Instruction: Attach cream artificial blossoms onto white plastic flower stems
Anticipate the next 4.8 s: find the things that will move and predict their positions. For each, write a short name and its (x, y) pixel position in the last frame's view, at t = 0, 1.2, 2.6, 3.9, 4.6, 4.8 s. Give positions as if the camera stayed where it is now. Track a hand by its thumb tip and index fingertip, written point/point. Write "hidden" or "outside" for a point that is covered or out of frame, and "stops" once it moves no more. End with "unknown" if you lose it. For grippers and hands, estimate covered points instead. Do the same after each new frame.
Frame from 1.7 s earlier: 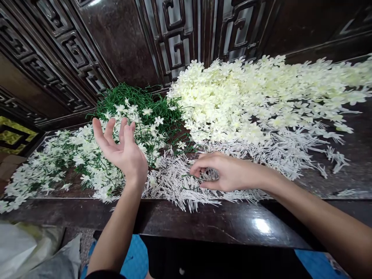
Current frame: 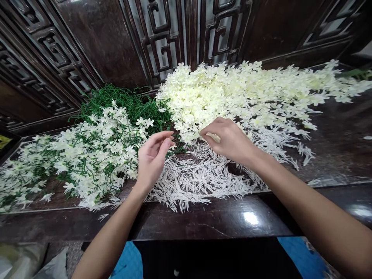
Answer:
green branched plastic stem: (173, 146) (168, 151) (169, 151) (170, 152) (180, 149) (183, 148)
cream artificial blossom: (200, 135) (181, 147) (186, 148) (185, 149) (194, 141) (193, 141)
white plastic stamen piece: hidden (194, 167) (191, 147) (185, 145) (194, 141) (193, 140)
left hand: (170, 142)/(174, 135) (180, 150)/(182, 147) (184, 154)/(183, 148) (185, 153)/(186, 148) (182, 148)/(174, 143) (181, 148)/(183, 151)
right hand: (203, 138)/(196, 141) (198, 178)/(194, 175) (195, 153)/(192, 156) (187, 160)/(182, 147) (193, 145)/(190, 134) (195, 144)/(189, 141)

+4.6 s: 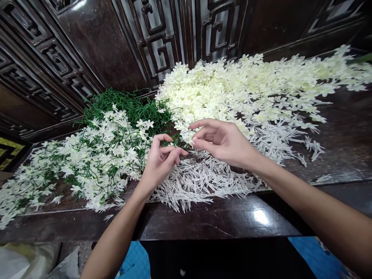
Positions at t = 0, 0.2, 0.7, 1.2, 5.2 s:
cream artificial blossom: (192, 141) (191, 140) (190, 149) (189, 151) (166, 142)
white plastic stamen piece: (192, 140) (191, 140) (190, 148) (189, 150) (166, 142)
left hand: (182, 149)/(173, 143) (181, 148)/(182, 151) (185, 153)/(188, 157) (184, 154)/(184, 165) (187, 154)/(179, 152)
right hand: (191, 145)/(188, 134) (193, 144)/(188, 141) (193, 149)/(189, 154) (192, 150)/(188, 155) unknown

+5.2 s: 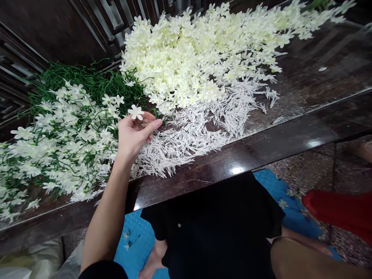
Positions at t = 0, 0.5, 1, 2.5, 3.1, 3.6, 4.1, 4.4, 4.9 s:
green branched plastic stem: (149, 122) (150, 124) (157, 124) (141, 114) (143, 122) (138, 123) (139, 123) (150, 127) (148, 126)
cream artificial blossom: (136, 112) (138, 117) hidden (128, 98) hidden hidden hidden hidden (148, 117)
cream artificial blossom: hidden hidden hidden (180, 99) (156, 117) (152, 116) stops
left hand: (162, 122)/(154, 122) (162, 124)/(155, 120) (161, 124)/(156, 124) (139, 114)/(143, 114) (159, 122)/(158, 118) (154, 120)/(152, 114) (154, 120)/(154, 116) (156, 128)/(156, 126) (153, 128)/(156, 127)

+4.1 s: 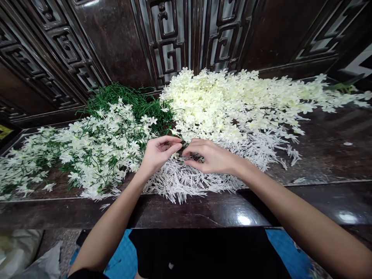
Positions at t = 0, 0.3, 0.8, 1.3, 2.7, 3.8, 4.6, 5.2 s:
cream artificial blossom: hidden hidden (175, 140) (169, 127) hidden hidden (183, 144) (183, 144)
cream artificial blossom: (181, 143) (180, 143) (180, 144) (179, 144) (183, 147) (186, 148) (191, 147) (190, 147)
white plastic stamen piece: hidden hidden (181, 169) (185, 148) (184, 146) (187, 148) hidden hidden
left hand: (182, 146)/(182, 142) (179, 152)/(179, 150) (176, 151)/(178, 150) (178, 141)/(178, 137) (184, 147)/(183, 143) (185, 149)/(188, 150) (173, 140)/(175, 144) (178, 141)/(180, 144)
right hand: (184, 165)/(182, 161) (184, 177)/(185, 170) (186, 175)/(180, 176) (184, 154)/(183, 152) (184, 156)/(186, 159) (187, 154)/(186, 156) (193, 152)/(191, 153) (191, 155)/(188, 151)

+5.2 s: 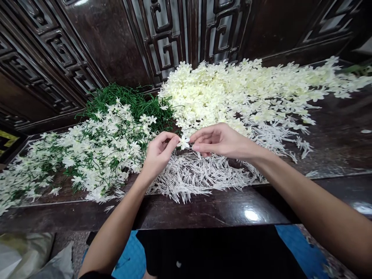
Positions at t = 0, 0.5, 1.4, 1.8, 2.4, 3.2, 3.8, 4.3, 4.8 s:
green branched plastic stem: (176, 143) (184, 144) (183, 151) (183, 151) (184, 151) (184, 150) (182, 151) (178, 141) (180, 144)
cream artificial blossom: (184, 143) (190, 138) (189, 156) (190, 156) (190, 155) (191, 153) (189, 153) (185, 136) (182, 135)
cream artificial blossom: (191, 145) (190, 143) (185, 142) (186, 142) (187, 143) (186, 143) (186, 144) (197, 133) (190, 146)
white plastic stamen piece: hidden hidden (190, 140) (189, 139) (189, 142) (187, 142) (186, 143) (197, 133) (190, 145)
left hand: (179, 139)/(181, 142) (184, 143)/(186, 141) (185, 144)/(185, 141) (185, 145)/(186, 141) (187, 146)/(187, 140) (188, 148)/(187, 143) (187, 147)/(187, 145) (181, 142)/(172, 137) (180, 139)/(172, 137)
right hand: (193, 153)/(190, 149) (188, 149)/(196, 152) (193, 139)/(196, 132) (191, 140)/(197, 136) (193, 144)/(186, 149) (193, 145)/(189, 144) (187, 149)/(183, 142) (194, 134)/(198, 136) (188, 150)/(189, 150)

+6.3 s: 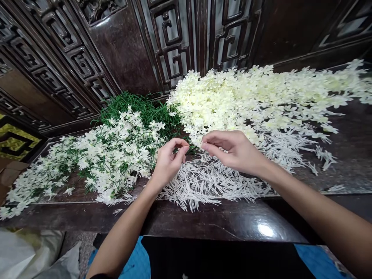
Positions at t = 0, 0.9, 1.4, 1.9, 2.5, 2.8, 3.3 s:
green branched plastic stem: (191, 148) (195, 152) (195, 153) (195, 154) (194, 157) (195, 156) (174, 133)
cream artificial blossom: hidden hidden hidden hidden (196, 165) (196, 165) (180, 136)
cream artificial blossom: (202, 145) (198, 150) (198, 151) (197, 153) (196, 154) (197, 152) (179, 123)
white plastic stamen piece: (202, 145) (198, 149) (198, 151) (197, 153) (196, 154) (197, 151) hidden
left hand: (189, 148)/(190, 149) (193, 153)/(196, 156) (193, 154)/(197, 158) (194, 155)/(197, 160) (191, 156)/(197, 161) (192, 154)/(198, 158) (167, 134)/(165, 130)
right hand: (202, 149)/(201, 151) (201, 152)/(197, 156) (201, 155)/(196, 156) (201, 156)/(195, 159) (200, 158)/(198, 162) (199, 155)/(198, 161) (198, 149)/(194, 147)

